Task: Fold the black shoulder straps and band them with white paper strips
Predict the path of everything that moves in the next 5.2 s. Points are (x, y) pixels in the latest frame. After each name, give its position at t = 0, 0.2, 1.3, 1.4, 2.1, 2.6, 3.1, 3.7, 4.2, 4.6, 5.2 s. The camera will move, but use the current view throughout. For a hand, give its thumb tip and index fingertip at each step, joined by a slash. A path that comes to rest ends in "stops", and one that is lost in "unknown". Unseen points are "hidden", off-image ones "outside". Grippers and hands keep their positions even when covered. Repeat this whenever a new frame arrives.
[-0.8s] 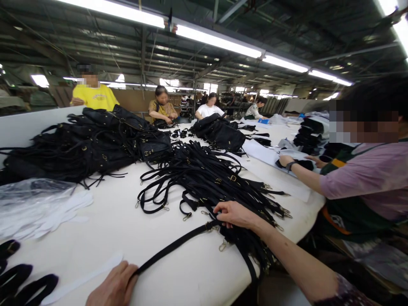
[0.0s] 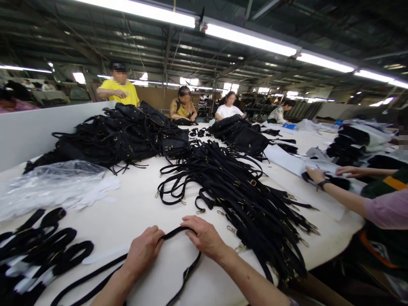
black shoulder strap with metal clasps: (171, 235) (167, 238) (143, 260) (146, 258) (148, 265) (146, 263) (146, 263) (145, 265) (146, 264) (145, 267) (144, 270)
left hand: (161, 237)/(165, 239) (160, 241)/(165, 233) (101, 279)/(100, 283) (104, 278)/(106, 282) (115, 290)/(120, 287) outside/(87, 289) outside outside/(81, 305) outside outside outside/(92, 291)
right hand: (188, 234)/(180, 227) (184, 234)/(176, 232) (191, 236)/(185, 239) (192, 236)/(186, 240) (153, 286)/(148, 258) (153, 259)/(149, 261) (153, 259)/(150, 260) (153, 260)/(150, 261) (154, 259)/(151, 262) (154, 260)/(152, 263) (159, 263)/(155, 263)

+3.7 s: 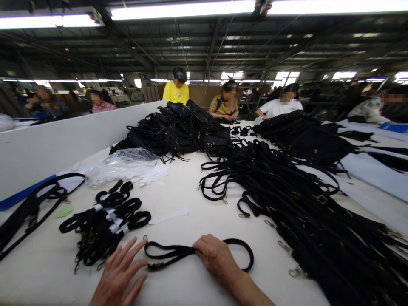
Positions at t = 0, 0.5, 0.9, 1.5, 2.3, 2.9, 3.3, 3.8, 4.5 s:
black shoulder strap with metal clasps: (192, 252) (193, 251) (192, 253) (191, 256) (197, 259) (199, 261) (198, 259) (199, 260) (207, 258)
left hand: (142, 271)/(147, 263) (144, 280)/(141, 272) (148, 272)/(151, 273) (143, 271)/(153, 256) (186, 265)/(189, 258) (189, 269)/(192, 260) (188, 266)/(189, 260) (188, 267)/(190, 261) (207, 286)/(211, 288)
right hand: (199, 250)/(195, 250) (199, 249)/(196, 251) (200, 250)/(198, 252) (204, 255)/(201, 253) (208, 261)/(203, 249) (218, 254)/(213, 255) (232, 260)/(225, 258) (227, 257)/(226, 261) (209, 256)/(209, 248)

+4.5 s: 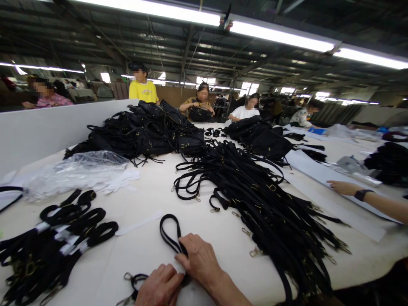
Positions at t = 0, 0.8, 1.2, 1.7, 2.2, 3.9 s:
black shoulder strap with metal clasps: (178, 255) (173, 273) (169, 277) (154, 278) (152, 280) hidden
left hand: (178, 282)/(182, 283) (164, 284)/(166, 283) (163, 283)/(168, 279) (133, 285)/(137, 254) (143, 288)/(150, 262) unknown
right hand: (180, 253)/(181, 244) (189, 260)/(182, 248) (172, 292)/(168, 268) (174, 272)/(166, 265) (174, 271)/(164, 266) (140, 223)/(137, 225)

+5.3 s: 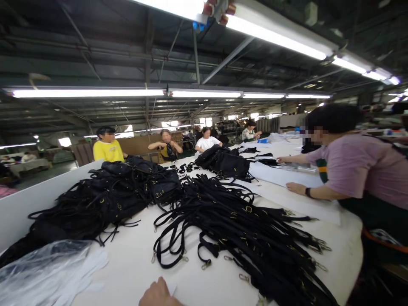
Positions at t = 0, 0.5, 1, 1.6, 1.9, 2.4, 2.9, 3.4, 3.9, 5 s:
white paper strip: (171, 290) outside outside outside outside outside outside outside outside outside

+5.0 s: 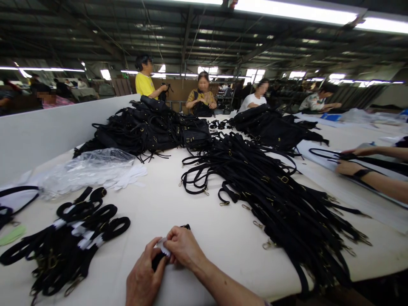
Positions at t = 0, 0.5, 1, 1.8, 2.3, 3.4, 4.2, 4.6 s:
black shoulder strap with metal clasps: (163, 252) (163, 251) (163, 251) (163, 251) (165, 256) (166, 254) (171, 246) (178, 247)
white paper strip: (164, 247) (165, 248) (165, 247) (165, 246) (168, 248) (166, 254) (172, 247) (172, 258)
left hand: (161, 256)/(158, 239) (161, 256)/(158, 245) (161, 254)/(158, 245) (162, 255)/(160, 243) (160, 250)/(164, 247) (162, 257)/(156, 237) (167, 253)/(171, 241) (173, 259)/(176, 241)
right hand: (165, 244)/(165, 242) (167, 245)/(166, 242) (168, 246)/(165, 243) (168, 247)/(165, 240) (167, 246)/(168, 243) (168, 251)/(162, 248) (178, 244)/(173, 248) (182, 261)/(176, 268)

